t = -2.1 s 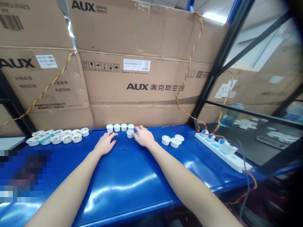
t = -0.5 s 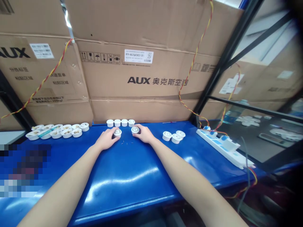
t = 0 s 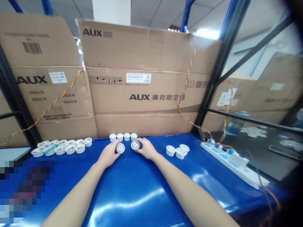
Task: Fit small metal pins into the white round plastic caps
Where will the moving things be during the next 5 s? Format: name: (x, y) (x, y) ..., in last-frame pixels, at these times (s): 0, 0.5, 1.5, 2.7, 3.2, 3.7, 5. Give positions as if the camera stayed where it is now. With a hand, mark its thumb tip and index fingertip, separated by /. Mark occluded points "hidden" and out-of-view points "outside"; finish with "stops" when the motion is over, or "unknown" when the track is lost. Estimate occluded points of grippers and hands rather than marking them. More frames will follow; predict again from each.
white round plastic cap: (120, 148) (124, 150) (116, 143) (114, 141) stops
white round plastic cap: (170, 150) (170, 150) (170, 150) (170, 150) (160, 149) (155, 150) (144, 147)
white round plastic cap: (180, 153) (180, 153) (180, 153) hidden (168, 153) (164, 153) hidden
left hand: (119, 151)/(122, 142) (124, 150)/(128, 151) (120, 149)/(119, 147) (140, 166)/(142, 153) (138, 164)/(140, 156) stops
right hand: (136, 150)/(134, 140) (135, 148)/(129, 149) (133, 150)/(132, 145) (162, 137)/(170, 134) (156, 139)/(161, 141) (148, 145)/(153, 142) (141, 153)/(143, 143)

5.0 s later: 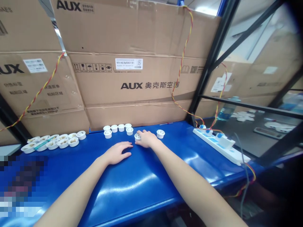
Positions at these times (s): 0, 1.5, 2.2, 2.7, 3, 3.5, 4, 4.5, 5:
white round plastic cap: (138, 137) hidden (117, 138) (114, 134) stops
white round plastic cap: hidden (126, 139) (127, 137) (123, 134) stops
white round plastic cap: (160, 134) (160, 134) (160, 134) (160, 134) (160, 134) (152, 134) (144, 134) (140, 136) (127, 140)
left hand: (131, 154)/(134, 147) (117, 140)/(122, 137) (118, 141)/(116, 134) (118, 141)/(117, 144) (119, 142)/(120, 139) (121, 143)/(120, 140) (121, 143)/(121, 143) stops
right hand: (135, 143)/(137, 133) (130, 139)/(123, 138) (128, 142)/(128, 134) (129, 139)/(124, 137) (127, 139)/(123, 135) (146, 133)/(151, 128) (144, 138)/(141, 129) (137, 142)/(136, 131) (129, 140)/(122, 139)

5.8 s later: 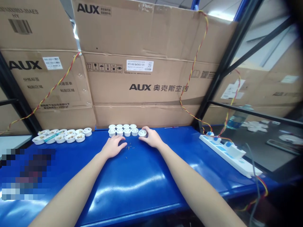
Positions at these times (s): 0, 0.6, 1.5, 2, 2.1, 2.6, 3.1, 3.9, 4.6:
white round plastic cap: (142, 133) (146, 132) (146, 133) (145, 134) (145, 134) (133, 131) (115, 133) (117, 134) (118, 134)
left hand: (126, 143)/(126, 141) (127, 143)/(127, 141) (127, 145)/(127, 144) (127, 146)/(127, 144) (127, 146)/(127, 144) (130, 147)/(130, 133) (117, 135)/(115, 129) (118, 139)/(118, 132) (118, 139)/(119, 132)
right hand: (140, 138)/(141, 130) (140, 132)/(141, 134) (136, 145)/(138, 145) (142, 138)/(142, 132) (142, 138)/(142, 134) (131, 131)/(131, 127) (126, 147)/(125, 147) (128, 157)/(126, 157) (127, 156)/(126, 155)

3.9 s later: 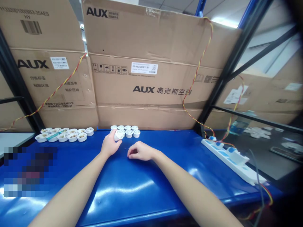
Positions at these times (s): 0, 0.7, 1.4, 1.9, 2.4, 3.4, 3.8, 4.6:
white round plastic cap: (119, 134) (120, 135) (121, 137) (122, 139) (124, 138) (126, 141) (127, 142) (133, 136)
left hand: (120, 139)/(121, 133) (120, 140)/(121, 133) (122, 141)/(124, 134) (123, 143)/(125, 137) (128, 145)/(130, 141) (126, 146)/(129, 141) (127, 147)/(130, 142) (130, 145)/(129, 136)
right hand: (129, 158)/(127, 158) (129, 158)/(128, 156) (132, 156)/(130, 158) (131, 155)/(130, 158) (131, 141)/(130, 143) (131, 140)/(131, 141) (130, 141)/(130, 142) (131, 140)/(131, 132)

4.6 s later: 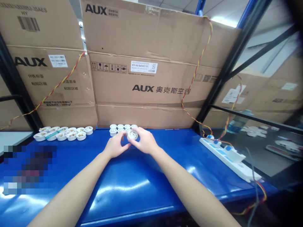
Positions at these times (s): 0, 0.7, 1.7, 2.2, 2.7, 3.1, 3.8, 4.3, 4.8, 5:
white round plastic cap: (113, 132) (114, 137) hidden hidden hidden (117, 137) (128, 139) (127, 140) (144, 136) (150, 136)
white round plastic cap: (133, 135) (162, 137) stops
left hand: (129, 144)/(128, 136) (117, 138)/(115, 138) (130, 141)/(130, 142) (129, 141)/(129, 141) (129, 140)/(128, 140) (120, 140)/(117, 136) (129, 143)/(131, 133) (130, 145)/(132, 134) (124, 140)/(124, 130) (122, 140)/(121, 131)
right hand: (130, 140)/(131, 131) (134, 144)/(131, 144) (130, 140)/(130, 143) (130, 140)/(129, 141) (131, 138)/(129, 140) (133, 136)/(132, 138) (131, 138)/(130, 139) (129, 140)/(132, 136) (141, 139)/(143, 134) (148, 138)/(151, 135)

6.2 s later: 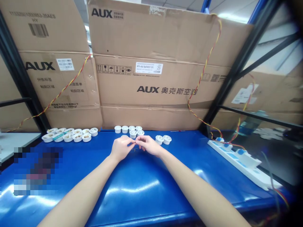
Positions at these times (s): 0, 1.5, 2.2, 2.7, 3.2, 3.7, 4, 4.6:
white round plastic cap: hidden (134, 139) (144, 137) (159, 140) stops
white round plastic cap: (133, 134) (133, 134) (133, 134) (133, 134) (128, 139) (127, 139) (127, 139) (129, 142)
left hand: (135, 142)/(135, 144) (134, 144)/(135, 134) (133, 142)/(134, 134) (127, 141)/(128, 135) (127, 142)/(129, 137) (127, 141)/(126, 135) (128, 141)/(131, 133) (134, 141)/(134, 142)
right hand: (136, 142)/(136, 144) (137, 138)/(134, 138) (140, 140)/(141, 135) (139, 141)/(138, 130) (138, 144)/(134, 141) (137, 149)/(136, 149) (137, 146)/(137, 148) (135, 140)/(134, 143)

